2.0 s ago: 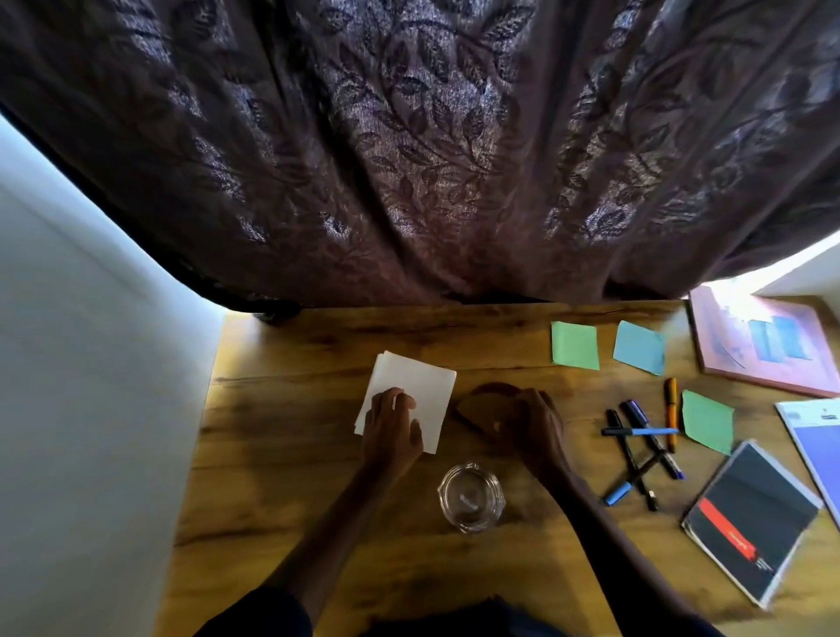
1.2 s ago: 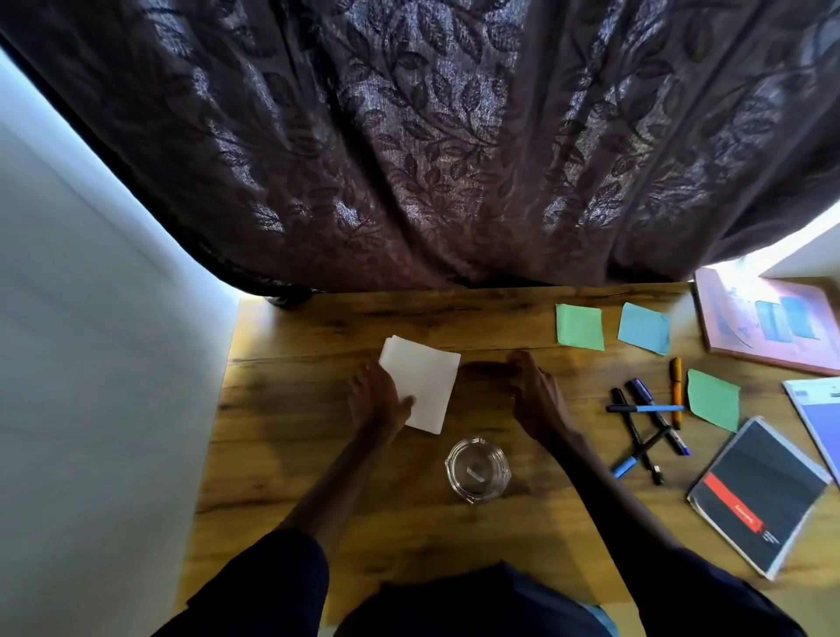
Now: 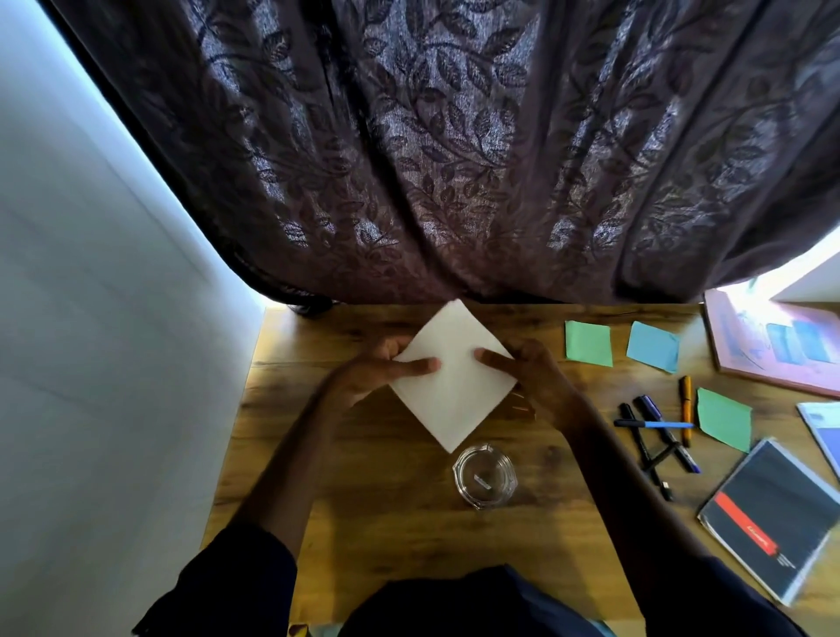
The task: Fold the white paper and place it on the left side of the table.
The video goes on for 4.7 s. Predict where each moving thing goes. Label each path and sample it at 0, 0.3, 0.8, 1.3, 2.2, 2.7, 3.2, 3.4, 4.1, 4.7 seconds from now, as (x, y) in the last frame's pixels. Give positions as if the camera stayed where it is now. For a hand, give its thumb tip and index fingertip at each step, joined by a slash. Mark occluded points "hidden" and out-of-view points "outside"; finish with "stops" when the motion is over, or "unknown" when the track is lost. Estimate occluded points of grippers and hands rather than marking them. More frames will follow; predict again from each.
white paper napkin: (453, 376) (462, 382) (471, 376) (476, 363) (468, 362) (472, 366) (475, 363) (489, 385) (498, 376) (510, 371)
left hand: (439, 363)/(438, 354) (444, 372)/(430, 364) (419, 380)/(416, 378) (478, 362)/(470, 367) (467, 374)/(481, 363) (470, 373)/(477, 363) (460, 376)/(475, 356) (475, 365)/(492, 348) (451, 404)/(458, 399) (501, 379)/(496, 346)
right hand: (479, 355)/(478, 356) (496, 378)/(498, 375) (522, 367)/(524, 360) (481, 355)/(478, 355) (475, 359)/(477, 355) (484, 363)/(482, 356) (468, 375)/(479, 350) (491, 372)/(495, 348) (526, 374)/(514, 363) (525, 363)/(520, 352)

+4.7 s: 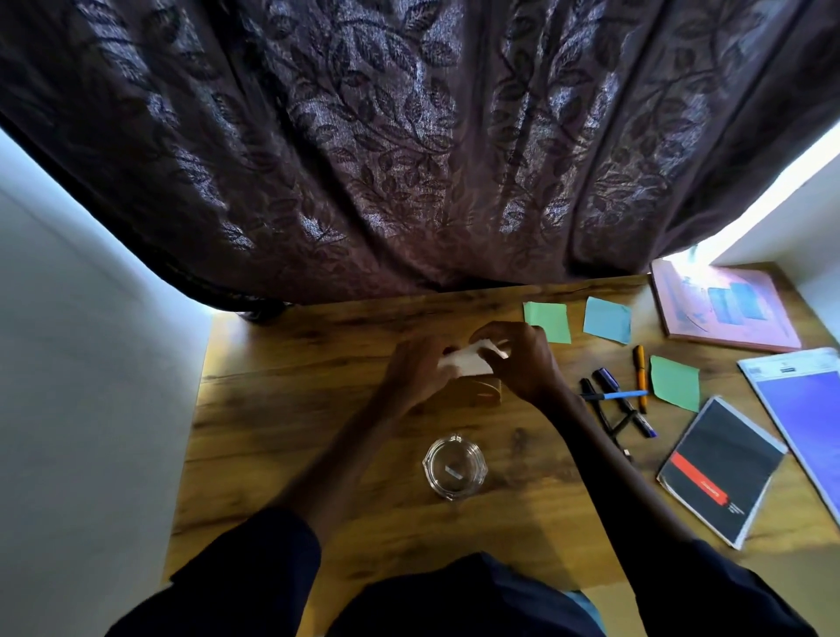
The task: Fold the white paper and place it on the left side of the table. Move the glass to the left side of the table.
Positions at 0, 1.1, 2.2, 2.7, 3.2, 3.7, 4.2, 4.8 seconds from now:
white paper napkin: (470, 360) (459, 371) (423, 366) (253, 356) (213, 390) (215, 380) (215, 395) (215, 395)
wooden napkin holder: (475, 386) (458, 389) (437, 372) (273, 358) (236, 388) (237, 378) stops
left hand: (462, 369)/(454, 337) (423, 389)/(417, 357) (442, 389)/(403, 373) (273, 380)/(236, 378) (239, 405)/(200, 416) (240, 398)/(196, 404) (299, 413)/(255, 383) (406, 436)/(410, 419)
right hand: (483, 352)/(477, 340) (478, 403)/(488, 347) (449, 388)/(442, 394) (350, 381)/(348, 384) (333, 394)/(331, 394) (346, 398)/(340, 399) (372, 398)/(363, 400) (468, 422)/(461, 420)

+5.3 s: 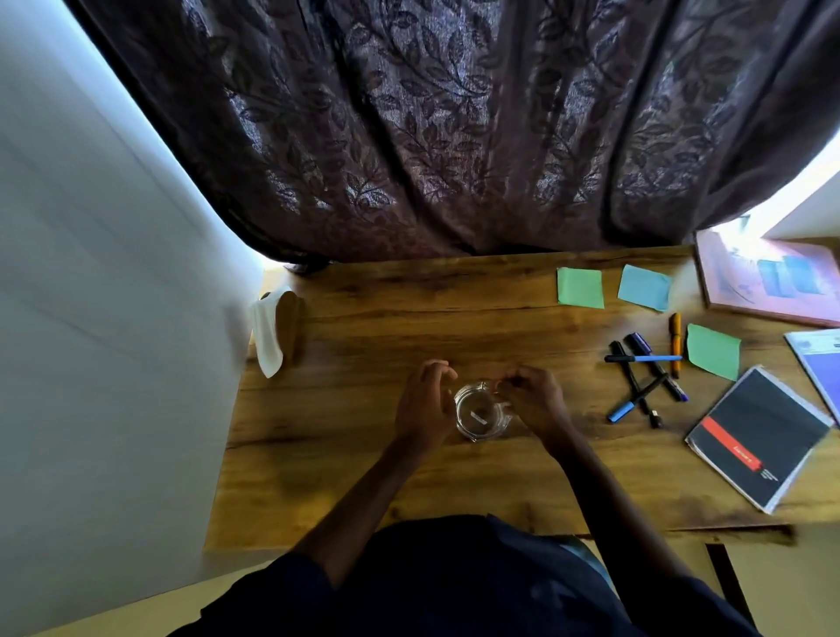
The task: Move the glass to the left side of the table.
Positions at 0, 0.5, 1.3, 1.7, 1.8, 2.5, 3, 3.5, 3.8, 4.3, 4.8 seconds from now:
wooden desk drawer: hidden hidden hidden hidden hidden outside (765, 516) (768, 529) (767, 546) (800, 552) (812, 595)
left hand: (445, 395)/(452, 378) (465, 406)/(475, 385) (529, 388)/(533, 377) (631, 416)/(636, 408) (662, 428)/(669, 421) (769, 575)/(796, 600) (676, 517)/(694, 511) (695, 574)/(714, 572) (708, 609)/(732, 607) outside/(813, 595) outside
right hand: (497, 388)/(491, 386) (526, 404)/(518, 396) (592, 408)/(582, 403) (695, 428)/(690, 426) (715, 444)/(710, 440) outside/(836, 618) (832, 526)/(795, 516) outside/(796, 564) outside/(817, 602) outside/(824, 565) outside

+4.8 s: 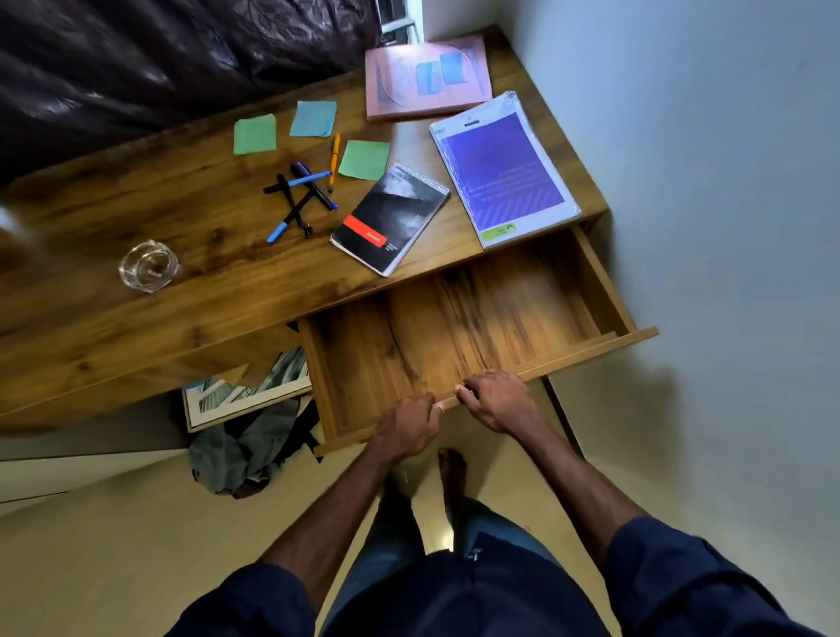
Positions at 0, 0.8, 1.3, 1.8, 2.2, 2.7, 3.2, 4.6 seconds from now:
wooden desk drawer: (462, 334) (483, 370) (482, 377) (496, 381) stops
small black cap-like piece: (308, 231) (308, 231) (308, 231) (308, 231) (308, 231) (306, 227) (291, 257) (346, 326)
left hand: (444, 402)/(437, 414) (446, 498)/(441, 521) (359, 508)/(371, 507) (175, 380)/(190, 380) (205, 305)/(220, 297) (236, 286)/(240, 267) (241, 286)/(244, 271) (307, 329)/(318, 328)
right hand: (458, 386)/(471, 394) (494, 488)/(504, 483) (432, 508)/(443, 507) (276, 385)/(275, 385) (277, 301)/(269, 306) (288, 229)/(320, 220) (294, 251)/(301, 253) (341, 333)/(346, 331)

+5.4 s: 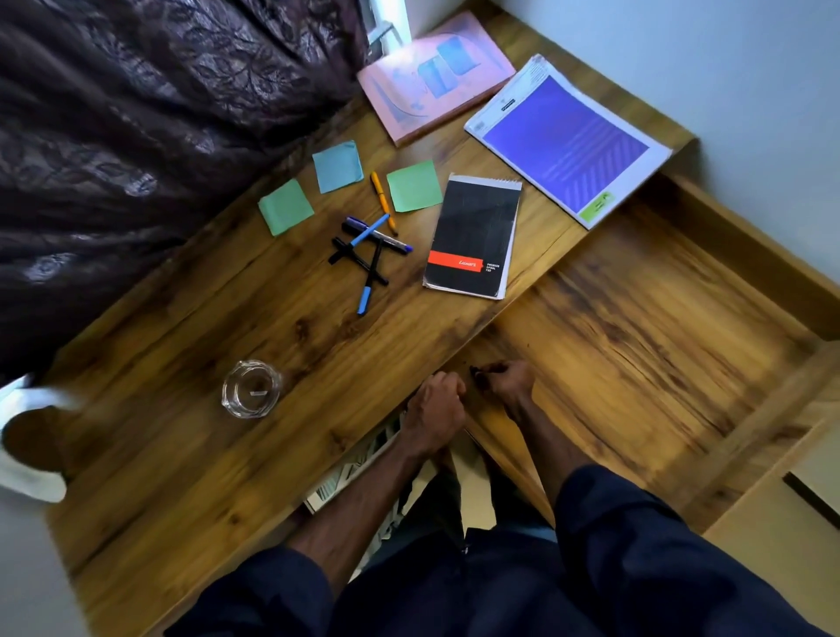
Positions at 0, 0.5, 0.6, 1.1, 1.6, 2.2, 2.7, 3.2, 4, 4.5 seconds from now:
small black cap-like piece: (478, 377) (492, 389) (491, 389) (489, 389) (486, 391) (487, 397) (487, 397) (487, 397) (487, 397) hidden
left hand: (455, 393)/(462, 388) (457, 396)/(463, 392) (457, 397)/(463, 393) (458, 397)/(463, 392) (458, 398)/(463, 391) (460, 392)/(465, 386) (392, 366)/(402, 359) (382, 354)/(390, 347) (435, 365)/(442, 359) (287, 372)/(296, 362)
right hand: (478, 374)/(481, 374) (496, 389)/(499, 389) (495, 390)/(501, 388) (493, 397)/(497, 393) (488, 396)/(495, 396) (488, 385)/(505, 380) (441, 334)/(451, 344) (440, 305)/(452, 329) (473, 351)/(472, 362) (311, 355)/(321, 365)

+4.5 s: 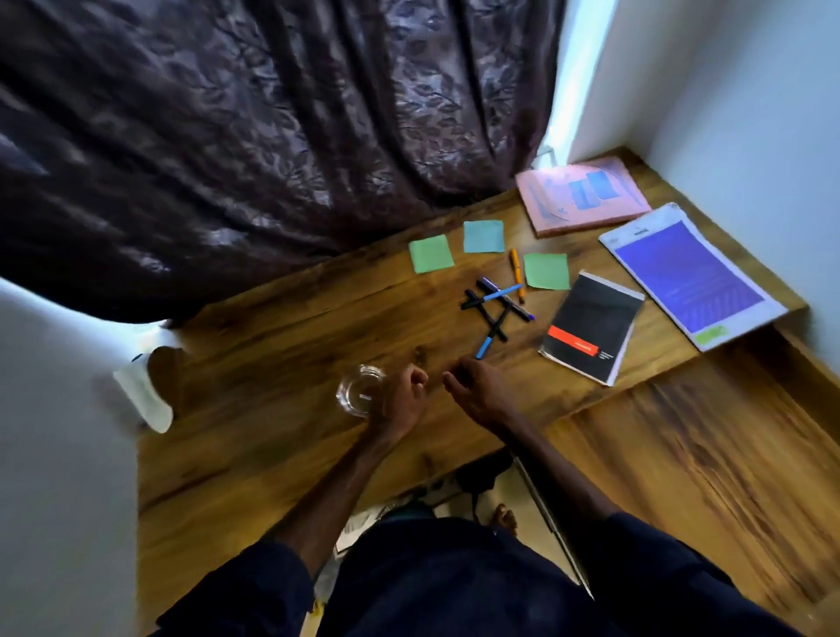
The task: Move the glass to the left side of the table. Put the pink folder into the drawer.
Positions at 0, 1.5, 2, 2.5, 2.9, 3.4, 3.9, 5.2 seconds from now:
clear glass ashtray: (362, 391) (349, 301) (294, 333) (237, 363) (209, 414) (173, 446) (159, 451) (159, 451)
small white stick: (366, 397) (360, 306) (331, 347) (303, 387) (282, 418) (273, 446) (288, 445) hidden
left hand: (417, 385)/(424, 380) (345, 317)/(350, 316) (285, 346)/(273, 331) (226, 381)/(219, 364) (200, 427)/(205, 428) (157, 449)/(161, 459) (149, 449)/(144, 462) (403, 415)/(410, 407)
right hand: (446, 377)/(452, 388) (399, 295)/(386, 317) (314, 344)/(315, 348) (278, 362)/(269, 369) (244, 397)/(244, 408) (236, 434)/(234, 441) (249, 434)/(258, 441) (449, 407)/(445, 412)

